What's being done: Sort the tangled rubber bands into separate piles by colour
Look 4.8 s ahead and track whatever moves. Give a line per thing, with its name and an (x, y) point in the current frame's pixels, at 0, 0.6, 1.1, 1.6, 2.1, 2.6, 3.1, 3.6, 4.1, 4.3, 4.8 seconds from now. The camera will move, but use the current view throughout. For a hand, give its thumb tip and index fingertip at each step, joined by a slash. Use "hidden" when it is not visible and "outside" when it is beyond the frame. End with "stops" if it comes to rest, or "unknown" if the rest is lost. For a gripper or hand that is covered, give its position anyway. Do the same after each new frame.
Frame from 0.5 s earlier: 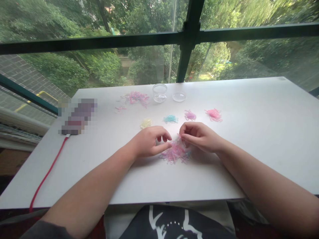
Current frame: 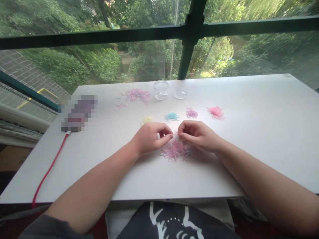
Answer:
purple rubber band: (176, 136) (176, 134) (176, 134) (174, 135) (173, 136) (174, 136) (174, 135) (194, 118) (192, 114) hidden hidden
left hand: (171, 137)/(172, 138) (169, 136)/(170, 137) (168, 135)/(171, 136) (170, 135)/(173, 136) (172, 137)/(172, 140) (168, 136)/(171, 138) (167, 137)/(169, 138) (165, 134)/(165, 135) stops
right hand: (180, 137)/(182, 138) (184, 136)/(184, 136) (185, 137)/(184, 138) (179, 138)/(175, 135) (175, 141)/(175, 136) (181, 137)/(181, 138) (179, 136)/(180, 138) (200, 117)/(197, 119) (197, 112)/(197, 114) (218, 100)/(211, 103) (208, 108)/(201, 108)

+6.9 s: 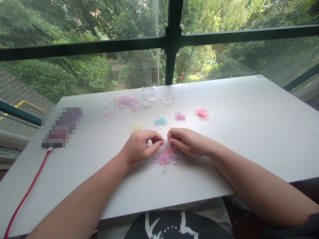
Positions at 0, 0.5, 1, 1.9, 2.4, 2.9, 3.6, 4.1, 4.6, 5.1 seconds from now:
pink rubber band: (166, 142) (167, 142) (181, 127) (170, 133) (163, 137) (163, 138) (204, 116) hidden hidden hidden
left hand: (161, 142)/(163, 145) (160, 143)/(162, 146) (155, 140)/(155, 143) (157, 138)/(158, 140) (158, 138)/(159, 139) (158, 139)/(159, 141) (156, 141)/(158, 143) (156, 143)/(158, 142) stops
right hand: (172, 142)/(173, 144) (175, 142)/(174, 143) (187, 127)/(185, 129) (171, 139)/(169, 136) (167, 141)/(168, 142) (168, 142)/(168, 143) (207, 116)/(207, 117) (198, 121)/(192, 122) (185, 148)/(183, 150) (185, 152)/(181, 156)

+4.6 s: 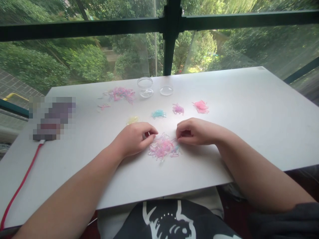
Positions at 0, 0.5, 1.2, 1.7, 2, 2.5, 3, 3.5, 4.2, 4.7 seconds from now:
small tangle of blue rubber bands: (176, 148) (175, 147) (165, 137) (163, 136) (162, 138) (162, 135) (162, 134) (162, 132) (160, 131) (162, 133)
left hand: (152, 137)/(156, 136) (153, 137)/(157, 136) (165, 142)/(164, 134) (161, 138)/(164, 136) (160, 138)/(161, 137) (163, 135)/(161, 134) (163, 135)/(163, 134) (160, 130)/(160, 128) (159, 131)/(158, 128) (162, 135)/(161, 133)
right hand: (183, 140)/(180, 143) (182, 145)/(178, 148) (171, 138)/(172, 139) (168, 137)/(169, 138) (165, 144)/(169, 140) (161, 140)/(170, 143) (166, 139)/(171, 142) (169, 139)/(171, 141) (168, 146)/(168, 138) (167, 135)/(169, 139)

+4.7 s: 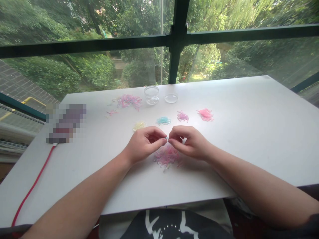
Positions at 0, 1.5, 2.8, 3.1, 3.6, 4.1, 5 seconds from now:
small tangle of blue rubber bands: (167, 140) (166, 141) (165, 139) (164, 137) (165, 137) (164, 135) (163, 135)
blue rubber band: hidden (171, 139) (169, 122) (167, 124) hidden hidden hidden
left hand: (167, 142)/(166, 140) (165, 143)/(165, 142) (164, 142)/(164, 141) (164, 140)/(163, 139) (164, 140)/(163, 139) (165, 140)/(164, 137) (164, 139)/(162, 135)
right hand: (173, 142)/(174, 145) (178, 139)/(181, 144) (175, 124)/(171, 125) (175, 125)/(170, 126) (172, 140)/(172, 143) (174, 134)/(174, 137) (170, 138)/(170, 136)

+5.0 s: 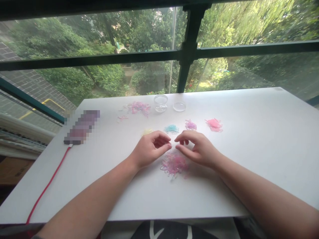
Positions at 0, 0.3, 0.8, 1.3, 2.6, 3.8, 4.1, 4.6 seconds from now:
blue rubber band: hidden hidden hidden (175, 143) (171, 133) hidden hidden hidden
blue rubber band: hidden hidden hidden hidden hidden (171, 142) (173, 137) (173, 133)
left hand: (172, 147)/(170, 142) (173, 148)/(170, 143) (173, 150)/(171, 145) (173, 151)/(172, 144) (167, 142)/(166, 137) (169, 145)/(167, 139) stops
right hand: (178, 146)/(178, 145) (175, 149)/(176, 149) (177, 146)/(177, 149) (180, 143)/(180, 146) (177, 138)/(174, 138) (176, 144)/(177, 147) (180, 139)/(179, 141) (177, 133)/(177, 136)

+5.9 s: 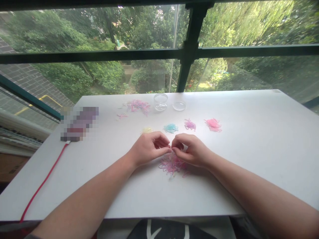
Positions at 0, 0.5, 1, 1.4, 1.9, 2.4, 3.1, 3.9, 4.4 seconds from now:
small tangle of blue rubber bands: (170, 147) (172, 145) (173, 146) (176, 136) (175, 132) (174, 130) (175, 131) hidden hidden
left hand: (171, 151)/(168, 146) (168, 149)/(168, 145) (169, 148)/(169, 150) (165, 146)/(165, 148) (167, 152)/(166, 150) (169, 153)/(167, 149) (167, 154)/(167, 153) (163, 153)/(167, 154) (162, 151)/(168, 152)
right hand: (177, 150)/(176, 152) (180, 148)/(180, 149) (179, 148)/(180, 149) (181, 136)/(181, 138) (178, 131)/(178, 134) (177, 130)/(177, 132) (180, 134)/(176, 134) (183, 149)/(176, 149) (184, 146)/(180, 148)

